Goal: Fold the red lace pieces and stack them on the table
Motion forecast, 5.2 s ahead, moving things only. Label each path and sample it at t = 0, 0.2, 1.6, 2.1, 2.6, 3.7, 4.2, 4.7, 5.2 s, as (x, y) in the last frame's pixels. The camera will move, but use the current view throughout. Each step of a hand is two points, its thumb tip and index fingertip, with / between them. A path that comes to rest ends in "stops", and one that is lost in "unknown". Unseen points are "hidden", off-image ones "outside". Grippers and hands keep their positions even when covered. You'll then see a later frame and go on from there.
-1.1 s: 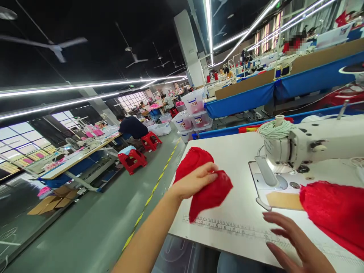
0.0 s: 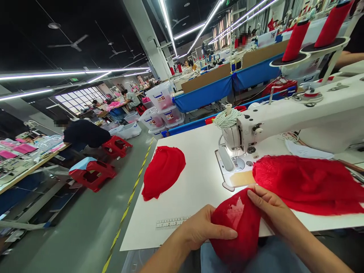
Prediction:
red lace piece: (238, 226) (240, 227) (240, 204) (252, 212) (242, 201) (230, 208) (240, 213) (240, 209) (245, 204)
left hand: (238, 237)/(238, 231) (249, 252)/(249, 242) (229, 182)/(230, 186) (229, 180)/(226, 182) (228, 181)/(235, 182) (223, 183)/(225, 182) (242, 190)/(241, 200) (228, 177)/(232, 187) (242, 182)/(246, 191)

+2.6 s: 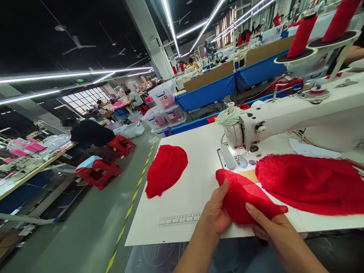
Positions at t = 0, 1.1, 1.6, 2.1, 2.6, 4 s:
red lace piece: (245, 199) (233, 206) (242, 211) (242, 207) (247, 202) (233, 206)
left hand: (230, 179)/(238, 180) (225, 181)/(227, 181) (244, 188)/(243, 198) (230, 176)/(234, 185) (244, 180)/(248, 189) (218, 203)/(223, 194)
right hand: (242, 202)/(251, 217) (249, 217)/(257, 240) (249, 183)/(240, 185) (256, 186)/(249, 185) (256, 181)/(252, 177) (257, 180)/(248, 180)

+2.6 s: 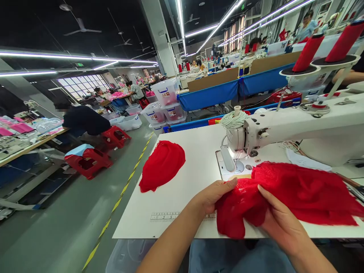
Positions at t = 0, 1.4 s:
red lace piece: (241, 205) (228, 207)
left hand: (241, 183)/(244, 193) (214, 203)/(219, 195)

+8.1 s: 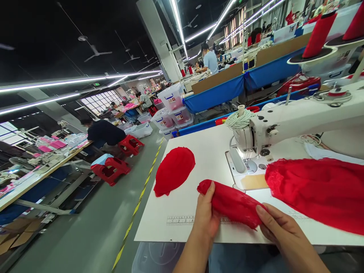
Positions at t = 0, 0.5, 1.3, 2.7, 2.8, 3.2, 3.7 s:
red lace piece: (232, 203) (210, 207) (234, 211) (232, 201) (232, 200) (231, 201) (242, 209)
left hand: (214, 182)/(216, 187) (202, 203)/(186, 194) (240, 186)/(233, 193) (242, 191)/(240, 190) (242, 190)/(241, 189) (243, 197)/(238, 193) (239, 187)/(240, 191)
right hand: (254, 209)/(257, 224) (254, 202)/(269, 224) (257, 180)/(250, 186) (249, 180)/(246, 189) (250, 179)/(246, 188) (250, 180)/(249, 188) (251, 203)/(254, 196)

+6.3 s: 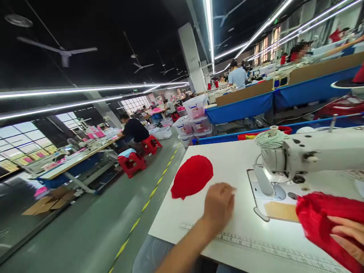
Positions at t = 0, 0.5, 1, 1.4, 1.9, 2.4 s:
red lace piece: (192, 176) (193, 173) (215, 201) (271, 266) (266, 248) (270, 257)
left hand: (231, 197)/(235, 189) (186, 157)/(186, 159) (218, 190)/(217, 194) (259, 239)/(263, 233) (254, 225)/(264, 218) (262, 242)/(269, 239)

